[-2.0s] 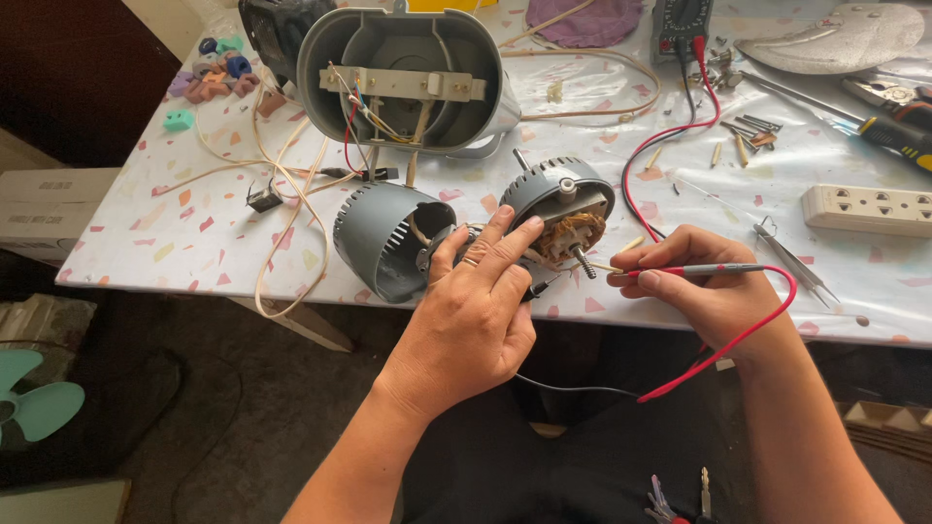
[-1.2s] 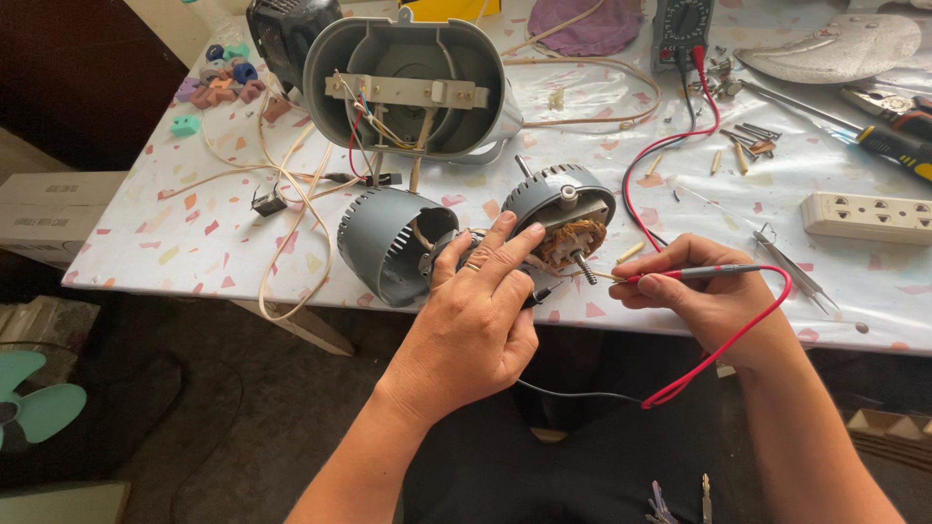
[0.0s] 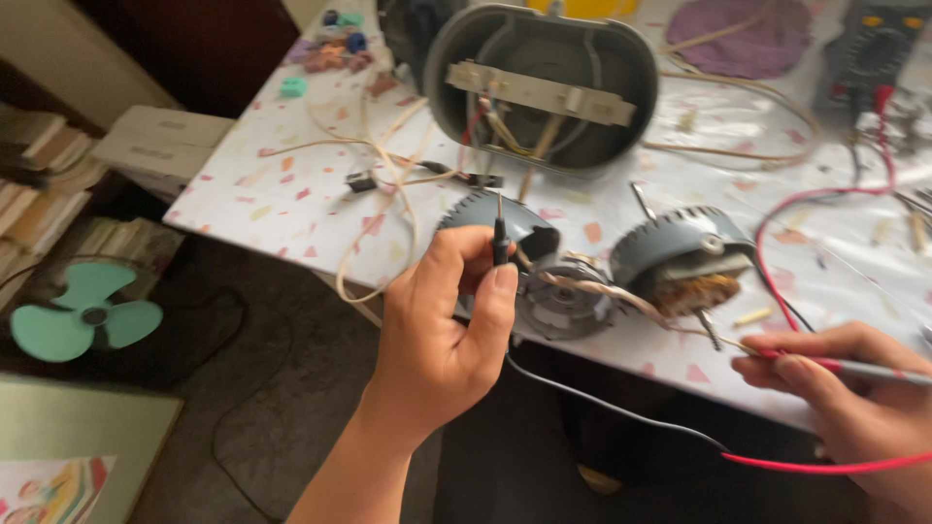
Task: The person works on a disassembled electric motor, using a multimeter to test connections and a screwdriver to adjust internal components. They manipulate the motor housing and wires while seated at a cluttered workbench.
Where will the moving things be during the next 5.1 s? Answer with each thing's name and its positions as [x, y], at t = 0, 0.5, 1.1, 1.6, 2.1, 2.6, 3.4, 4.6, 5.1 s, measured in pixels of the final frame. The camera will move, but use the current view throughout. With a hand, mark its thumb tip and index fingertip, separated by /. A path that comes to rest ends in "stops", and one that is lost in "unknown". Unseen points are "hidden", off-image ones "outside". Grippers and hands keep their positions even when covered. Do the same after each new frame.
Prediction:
red multimeter probe: [842, 367] [838, 372] [836, 375] [832, 379] stops
black multimeter probe: [501, 255] [461, 173] [424, 179] [434, 147] [441, 145] [441, 134] [439, 136] [447, 138] [447, 140]
left hand: [505, 275]/[504, 252] [455, 188]/[458, 152] [409, 171]/[443, 127] [465, 140]/[471, 103] [474, 136]/[462, 126] [468, 126]/[457, 125] [467, 121]/[459, 124] [482, 124]/[468, 125] [481, 124]/[470, 125]
right hand: [779, 351]/[769, 344] [773, 361]/[770, 350] [777, 367]/[778, 359] [769, 366]/[767, 359] [768, 368]/[769, 367] [768, 364]/[764, 362] [766, 374]/[767, 363] stops

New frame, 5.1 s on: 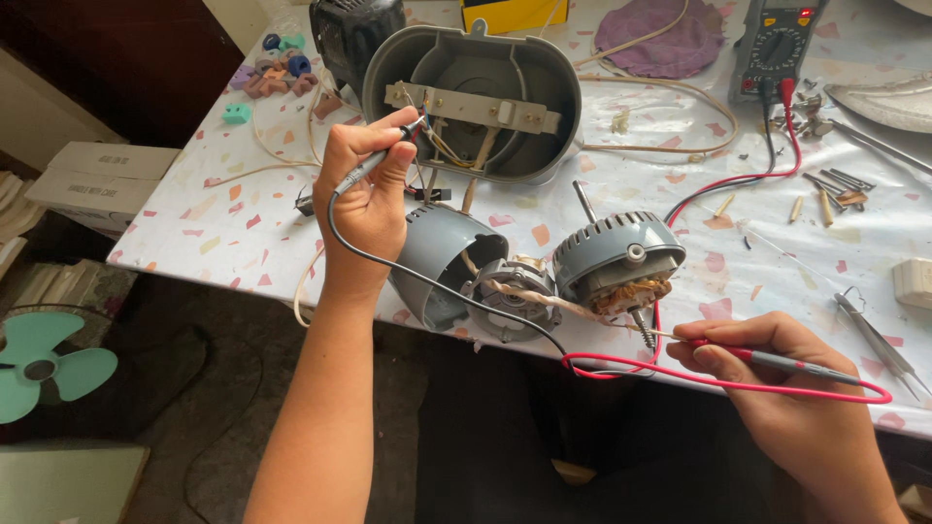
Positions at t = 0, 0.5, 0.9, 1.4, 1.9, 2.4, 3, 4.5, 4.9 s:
black multimeter probe: [374, 160] [371, 159] [369, 158] [349, 199] [552, 501] [580, 500] [574, 500] hidden hidden
left hand: [406, 143]/[396, 145] [403, 140]/[392, 146] [397, 141]/[387, 147] [386, 191]/[378, 182] [592, 515]/[584, 502] [606, 513]/[607, 500] [577, 511]/[601, 464] [521, 472]/[498, 410] [525, 465]/[515, 420]

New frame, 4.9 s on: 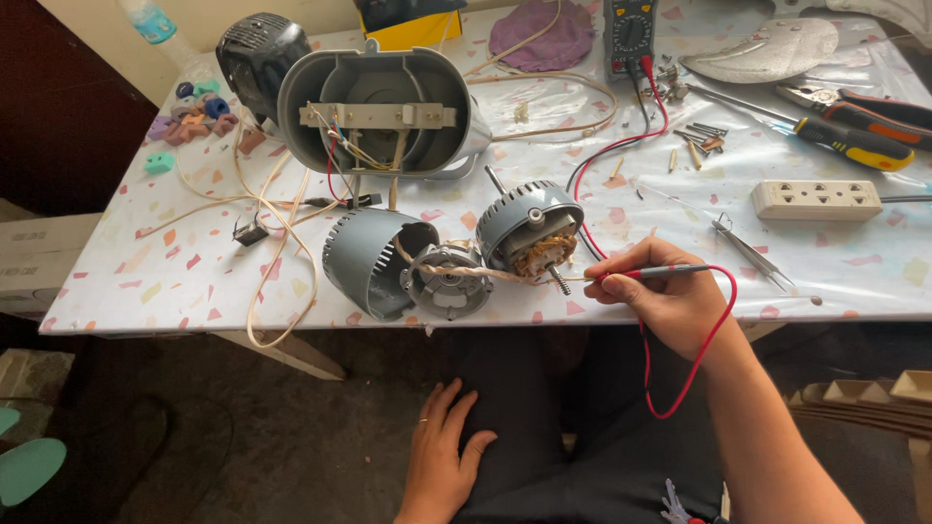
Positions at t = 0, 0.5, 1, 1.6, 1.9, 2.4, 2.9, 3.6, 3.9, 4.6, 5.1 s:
red multimeter probe: [644, 274] [641, 275] [641, 277] [643, 282] [683, 338] [711, 435] [719, 415] [683, 407] stops
grey motor with copper windings: [530, 229] [530, 229] [530, 232] [527, 227] [524, 224] [522, 219] [517, 218] [518, 215] [519, 214] [523, 216] [544, 247]
left hand: [491, 430]/[476, 394] [497, 364]/[495, 341] [501, 245]/[520, 211] [486, 237]/[509, 196] [477, 238]/[504, 190] [477, 228]/[488, 183] [491, 235]/[511, 184] [485, 221]/[494, 172] [481, 226]/[491, 171] [527, 305]/[490, 178] [560, 304]/[510, 179]
right hand: [606, 282]/[606, 275] [606, 284]/[603, 276] [603, 286]/[602, 279] [603, 291]/[607, 282] [632, 326]/[645, 315] [681, 425]/[678, 403] [696, 390]/[700, 371] [747, 389]/[734, 344] [609, 259]/[610, 209] [561, 196]/[543, 177] [587, 213]/[594, 197]

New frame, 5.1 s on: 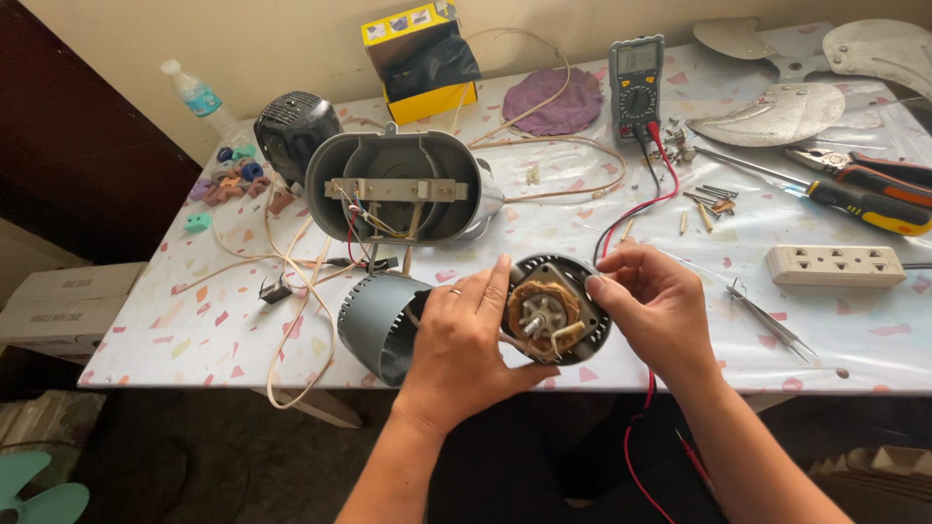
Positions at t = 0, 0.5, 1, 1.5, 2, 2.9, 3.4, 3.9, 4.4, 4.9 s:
grey motor with copper windings: [553, 309] [549, 293] [543, 282] [557, 342] [575, 377] [552, 384] [556, 366] [547, 390] [551, 403] [549, 406]
left hand: [567, 374]/[515, 254] [580, 344]/[494, 261] [571, 340]/[480, 245] [545, 384]/[484, 254] [573, 432]/[536, 324] [567, 453]/[490, 372] [591, 427]/[490, 334] [598, 447]/[489, 367] [604, 464]/[493, 371] [601, 465]/[493, 377]
right hand: [594, 281]/[600, 265] [618, 281]/[589, 246] [568, 320]/[569, 250] [540, 393]/[578, 309] [547, 436]/[587, 340] [565, 443]/[605, 354] [590, 419]/[622, 345] [636, 396]/[617, 361] [593, 371]/[578, 360] [583, 377]/[577, 365]

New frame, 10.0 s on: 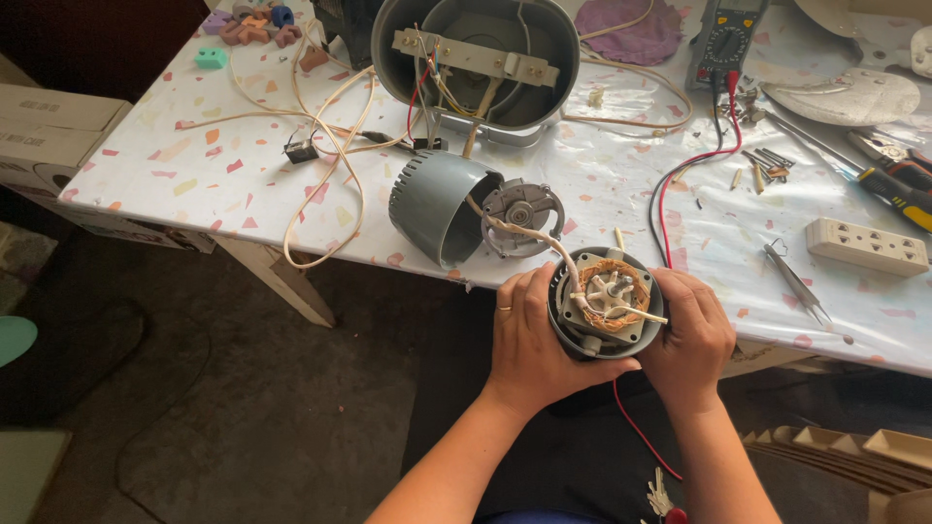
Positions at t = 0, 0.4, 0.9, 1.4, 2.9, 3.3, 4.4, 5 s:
left hand: [647, 363]/[557, 261] [651, 363]/[558, 258] [657, 362]/[561, 264] [657, 363]/[563, 267] [652, 366]/[559, 267] [658, 364]/[566, 264] [662, 362]/[569, 263] [666, 365]/[573, 263]
right hand: [641, 282]/[640, 272] [642, 281]/[640, 271] [715, 290]/[712, 273] [712, 316]/[701, 306] [684, 322]/[671, 319] [677, 311]/[672, 313] [669, 304]/[668, 287] [674, 307]/[671, 288]

